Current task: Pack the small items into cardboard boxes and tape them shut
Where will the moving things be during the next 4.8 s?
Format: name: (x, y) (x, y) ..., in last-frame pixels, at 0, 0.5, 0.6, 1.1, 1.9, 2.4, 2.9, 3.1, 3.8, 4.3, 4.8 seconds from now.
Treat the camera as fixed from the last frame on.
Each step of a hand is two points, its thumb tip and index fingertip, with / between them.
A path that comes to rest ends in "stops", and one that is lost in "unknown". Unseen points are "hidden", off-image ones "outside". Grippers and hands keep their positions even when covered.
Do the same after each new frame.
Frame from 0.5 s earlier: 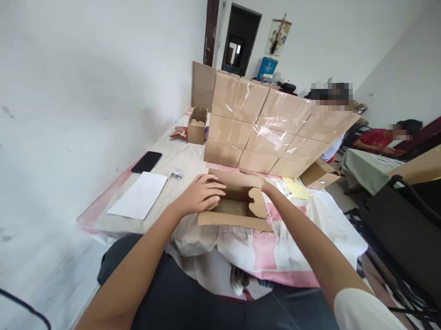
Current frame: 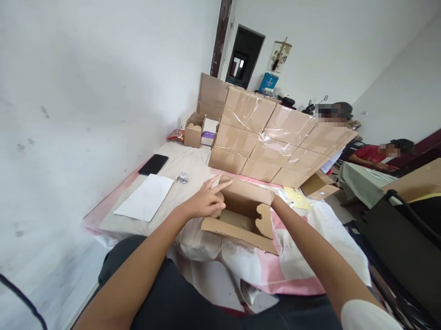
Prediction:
small brown cardboard box: (241, 215) (239, 208) (240, 207) (239, 215) (240, 216) (243, 211) (246, 209) (246, 216) (251, 225) (254, 222) (260, 223)
green bottle: hidden (297, 160) (305, 157) (232, 190) (237, 199) (236, 211) (240, 210) (243, 216) (247, 224) (248, 225) (251, 225)
left hand: (225, 206)/(221, 212) (222, 199)/(213, 197) (222, 198)/(213, 196) (214, 189)/(215, 187) (212, 192)/(213, 192) (214, 193)/(215, 192) (214, 193)/(216, 192) (217, 196)/(219, 195) (221, 202)/(225, 200) (222, 202)/(226, 201) (227, 207)/(231, 205)

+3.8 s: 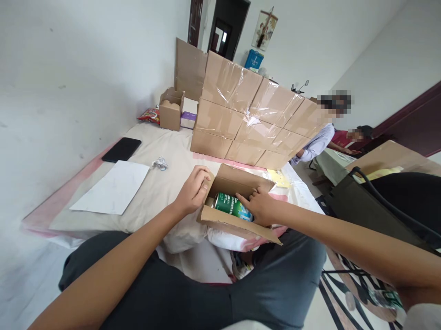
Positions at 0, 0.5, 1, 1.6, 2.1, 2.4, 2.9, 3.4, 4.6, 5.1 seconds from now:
small brown cardboard box: (238, 207) (240, 204) (244, 205) (246, 206) (242, 204) (242, 203) (238, 199) (233, 199) (232, 194) (231, 201)
green bottle: (233, 206) (233, 207) (236, 208) (237, 200) (229, 196) (229, 192) (223, 194) hidden (224, 203) (224, 203)
left hand: (205, 186)/(210, 183) (206, 186)/(211, 184) (212, 191)/(216, 189) (208, 189)/(214, 187) (204, 188)/(210, 186) (203, 187)/(211, 183) (201, 188)/(208, 183) (195, 182)/(202, 179) (199, 180)/(203, 174) unknown
right hand: (252, 220)/(238, 195) (249, 217)/(246, 205) (250, 215)/(249, 208) (252, 209)/(247, 199) (248, 197)/(234, 193) (248, 197)/(234, 194) (237, 198)/(220, 196) (228, 199)/(219, 200) (256, 200)/(255, 196) (262, 206)/(266, 185)

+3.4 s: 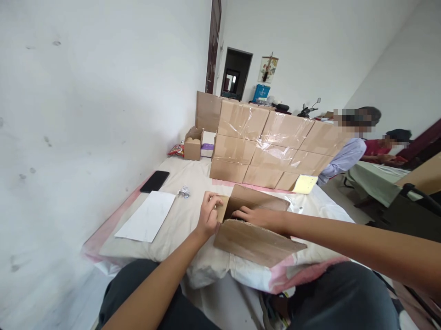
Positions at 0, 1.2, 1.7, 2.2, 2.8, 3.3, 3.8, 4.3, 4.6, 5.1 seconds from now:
small brown cardboard box: (254, 227) (253, 221) (254, 228) (267, 225) (267, 217) stops
right hand: (249, 228)/(239, 228) (279, 228)/(276, 224) (287, 236)/(288, 211) (286, 221)/(284, 207) (288, 200)/(283, 197) (295, 201)/(294, 204) (293, 199)/(297, 200) (297, 199)/(299, 202) (300, 205)/(310, 207) (298, 208)/(303, 207)

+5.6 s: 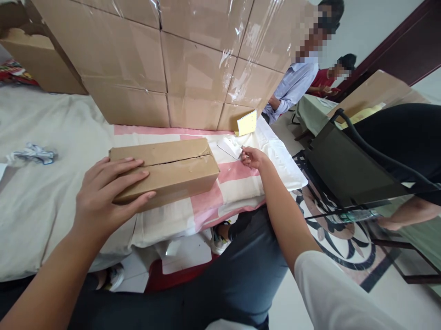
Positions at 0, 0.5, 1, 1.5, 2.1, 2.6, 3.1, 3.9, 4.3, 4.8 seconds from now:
small brown cardboard box: (165, 171) (166, 170) (168, 171) (168, 172) (167, 173) (158, 176) (157, 171) (157, 171) (160, 174) (164, 173)
strip of clear tape: hidden hidden hidden hidden (242, 159) (222, 163) (166, 219) (149, 201) (111, 160) (125, 170)
left hand: (151, 188)/(147, 173) (151, 188)/(147, 173) (152, 188)/(147, 173) (152, 188)/(147, 175) (153, 188)/(149, 175) (149, 199)/(133, 185) (162, 219)/(163, 202) (92, 221)/(89, 223) (106, 152)/(106, 156) (126, 160)/(124, 161)

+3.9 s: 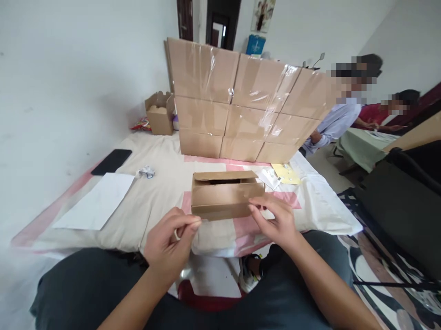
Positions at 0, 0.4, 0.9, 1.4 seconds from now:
strip of clear tape: (224, 213) (206, 183) (205, 189) (198, 186)
left hand: (197, 218)/(201, 218) (206, 178)/(203, 180) (208, 183)/(204, 183) (202, 186)/(199, 184)
right hand: (247, 205)/(243, 198) (227, 189)/(224, 173) stops

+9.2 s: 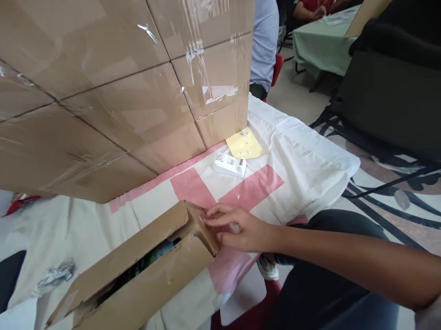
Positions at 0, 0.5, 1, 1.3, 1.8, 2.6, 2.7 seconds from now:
small brown cardboard box: (141, 275) (127, 307) (184, 244) (183, 253) (181, 263) stops
strip of clear tape: hidden hidden (139, 270) (128, 294) (122, 298) hidden hidden
right hand: (219, 237)/(200, 230) (216, 273)/(181, 190) (234, 225)/(218, 170) (219, 224)/(200, 164) (214, 232)/(198, 182) (218, 227)/(203, 190) (219, 228)/(205, 194)

